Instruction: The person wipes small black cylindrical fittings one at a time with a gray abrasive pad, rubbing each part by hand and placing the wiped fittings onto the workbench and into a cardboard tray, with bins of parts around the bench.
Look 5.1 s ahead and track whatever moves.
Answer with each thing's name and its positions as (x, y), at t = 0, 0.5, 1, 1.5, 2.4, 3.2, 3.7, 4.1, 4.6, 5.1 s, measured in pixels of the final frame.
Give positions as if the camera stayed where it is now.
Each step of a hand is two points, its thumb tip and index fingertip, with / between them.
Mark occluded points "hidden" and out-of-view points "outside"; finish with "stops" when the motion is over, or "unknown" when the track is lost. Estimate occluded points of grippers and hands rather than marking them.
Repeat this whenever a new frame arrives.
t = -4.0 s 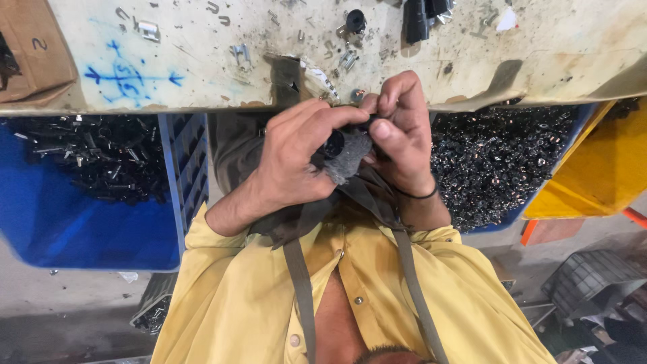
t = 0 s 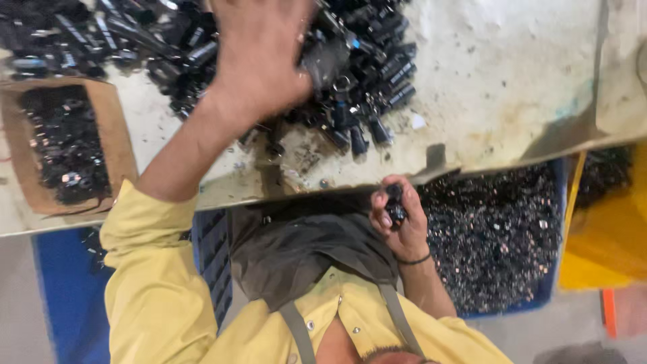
gray abrasive pad: (323, 64) (328, 147) (333, 227) (325, 228) (309, 245) (182, 240) (203, 160) (306, 250) (323, 260) (196, 220)
handful of small black caps: (394, 204) (402, 211) (364, 218) (353, 219) (335, 219) (362, 187) (355, 214) (328, 226) (339, 210) (350, 195)
left hand: (323, 58)/(318, 6) (370, 111)/(399, 92) (346, 219)/(336, 189) (329, 228)/(320, 201) (323, 233)/(304, 184) (183, 240)/(148, 203) (209, 164)/(205, 152) (319, 249)/(298, 203) (320, 258)/(329, 196) (200, 220)/(170, 185)
right hand: (412, 189)/(392, 180) (418, 198)/(407, 191) (371, 219)/(378, 212) (365, 194)/(362, 195) (341, 221)/(339, 211) (379, 166)/(355, 159) (377, 200)/(355, 200) (331, 232)/(339, 221) (332, 246)/(323, 238) (369, 166)/(343, 168)

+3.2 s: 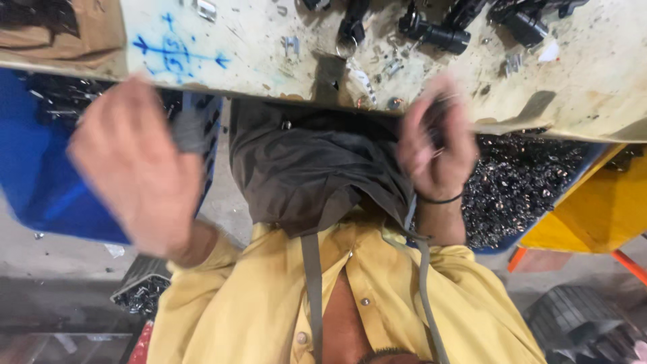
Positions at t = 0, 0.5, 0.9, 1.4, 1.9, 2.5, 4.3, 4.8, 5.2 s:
gray abrasive pad: (189, 129) (218, 8) (357, 186) (360, 194) (211, 107) (254, 49) hidden (364, 197) (358, 177)
handful of small black caps: (437, 121) (411, 150) (387, 162) (405, 145) (423, 129) (411, 146) (409, 124) (375, 169) (381, 150)
black cylindrical fitting: hidden hidden hidden hidden hidden hidden hidden (364, 168) (296, 122)
left hand: (188, 128)/(139, 62) (225, 18)/outside (365, 185)/(369, 128) (350, 186)/(399, 124) (214, 107)/(178, 42) (290, 7)/outside unknown
right hand: (472, 101)/(446, 81) (446, 142)/(416, 133) (390, 172)/(404, 160) (370, 179)/(367, 170) (462, 97)/(431, 90) (436, 142)/(413, 127) (431, 125)/(417, 108) (391, 174)/(402, 166) (408, 148)/(415, 130)

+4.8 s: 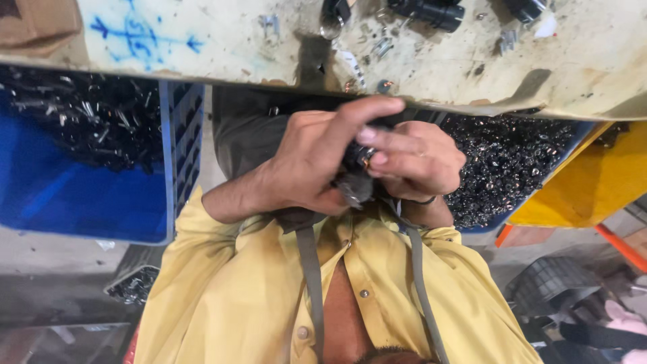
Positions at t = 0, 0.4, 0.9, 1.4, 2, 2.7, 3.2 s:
gray abrasive pad: (355, 188) (348, 168) (157, 64) (339, 166) outside (339, 180) (341, 190)
handful of small black caps: (366, 157) (371, 137) (378, 112) (387, 137) (354, 116) (372, 151) hidden
black cylindrical fitting: (354, 158) (280, 112) (137, 21) hidden hidden hidden hidden
black cylindrical fitting: hidden hidden hidden (332, 143) (144, 47) hidden hidden
left hand: (358, 176)/(379, 98) (342, 159)/(348, 121) (126, 34)/(176, 44) (350, 148)/(355, 101) outside/(75, 16) (355, 166)/(356, 91) (328, 200)/(390, 108)
right hand: (382, 162)/(393, 153) (400, 134)/(407, 115) (404, 112)/(375, 94) (409, 136)/(403, 116) (378, 108)/(352, 90) (376, 159)/(384, 150) (352, 178)/(352, 164)

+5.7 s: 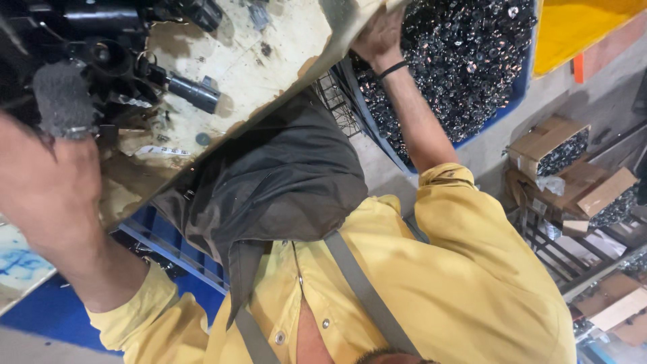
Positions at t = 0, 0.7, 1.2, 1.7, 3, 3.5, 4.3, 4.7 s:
gray abrasive pad: (64, 99) (42, 114) (128, 167) (223, 225) (265, 211) (268, 213) (282, 214) (275, 211)
handful of small black caps: hidden (471, 15) (440, 55) (305, 125) (275, 168) (279, 166) (294, 166) (292, 170)
black cylindrical fitting: hidden hidden hidden (201, 201) (250, 188) (258, 193) (261, 190) (262, 189)
left hand: (74, 124)/(28, 98) (57, 133)/(45, 128) (42, 258)/(47, 223) (247, 201)/(220, 180) (274, 193)/(220, 133) (282, 207)/(228, 143) (285, 211)/(251, 126) (284, 200)/(222, 134)

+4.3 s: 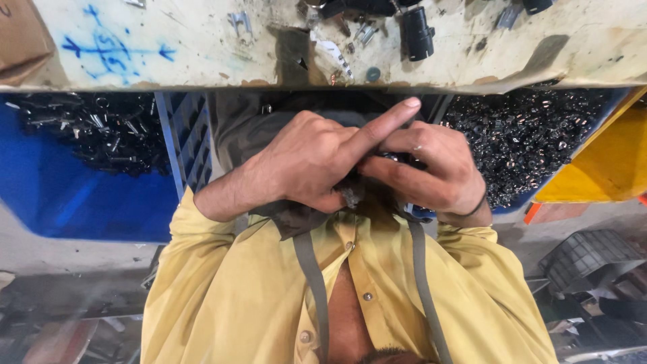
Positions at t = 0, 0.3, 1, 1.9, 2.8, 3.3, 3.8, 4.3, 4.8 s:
gray abrasive pad: (351, 194) (355, 187) (351, 201) hidden (331, 181) (336, 182) stops
handful of small black caps: (399, 159) (404, 162) hidden (402, 131) (391, 116) (386, 108) (383, 123) (386, 162) hidden
left hand: (338, 191)/(403, 99) (349, 181)/(390, 89) (339, 205)/(392, 118) outside (316, 174)/(354, 94) unknown
right hand: (381, 174)/(371, 163) (361, 157)/(363, 155) (369, 176)/(364, 170) (428, 108)/(407, 101) (343, 162)/(341, 149) (404, 78)/(368, 67) (405, 106)/(383, 89) (352, 173)/(379, 144) (346, 161)/(354, 153)

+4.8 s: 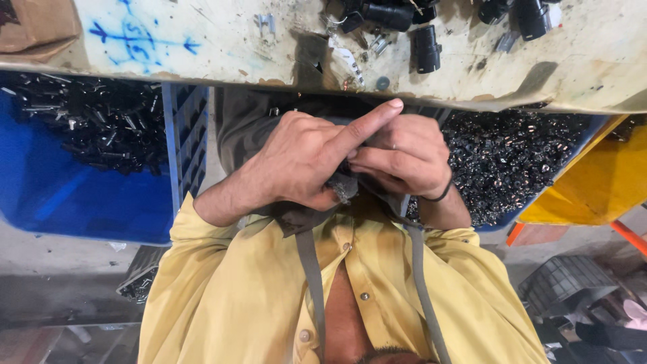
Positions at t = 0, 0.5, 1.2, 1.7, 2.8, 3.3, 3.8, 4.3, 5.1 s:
gray abrasive pad: (344, 186) (345, 186) (302, 158) (244, 119) outside (290, 129) (348, 194) (218, 142) (273, 139)
handful of small black caps: hidden hidden (408, 137) (406, 129) (390, 133) (404, 121) (403, 121) (402, 120) (386, 122)
black cylindrical fitting: hidden hidden hidden (218, 90) (99, 24) hidden hidden hidden hidden
black cylindrical fitting: hidden hidden hidden hidden hidden (275, 101) (345, 171) (205, 119) hidden
left hand: (334, 191)/(391, 100) (326, 188)/(387, 101) (309, 6)/outside (305, 93)/(294, 44) outside/(72, 25) (316, 108)/(306, 75) (343, 203)/(384, 101) (252, 158)/(252, 105) (301, 109)/(290, 78)
right hand: (351, 164)/(360, 156) (349, 165)/(350, 157) (428, 124)/(402, 113) (422, 132)/(407, 116) (408, 119)/(383, 86) (428, 114)/(401, 99) (358, 167)/(361, 162) (411, 121)/(406, 87) (401, 113)/(386, 86)

